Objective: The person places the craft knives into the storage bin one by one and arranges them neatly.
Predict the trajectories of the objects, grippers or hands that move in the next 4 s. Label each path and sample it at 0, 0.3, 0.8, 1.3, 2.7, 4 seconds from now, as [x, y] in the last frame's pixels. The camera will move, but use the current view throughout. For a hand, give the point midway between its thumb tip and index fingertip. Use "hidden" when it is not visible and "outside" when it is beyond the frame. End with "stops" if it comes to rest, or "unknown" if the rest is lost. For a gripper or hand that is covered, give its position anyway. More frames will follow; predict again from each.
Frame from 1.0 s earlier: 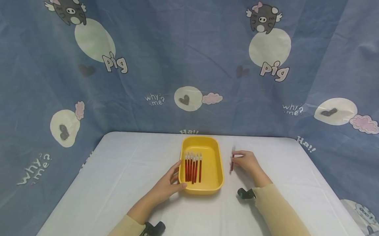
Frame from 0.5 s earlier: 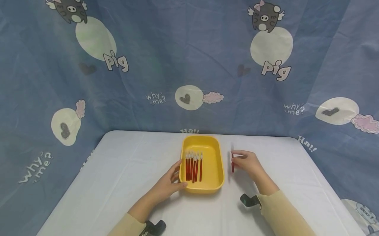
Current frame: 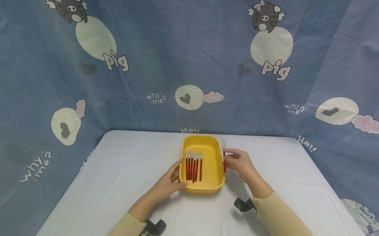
red craft knife with clear cap: [224, 157] [218, 156] [207, 156] [205, 159] [203, 165] [204, 169]
right hand: [218, 154] [211, 152] [201, 154] [200, 156] stops

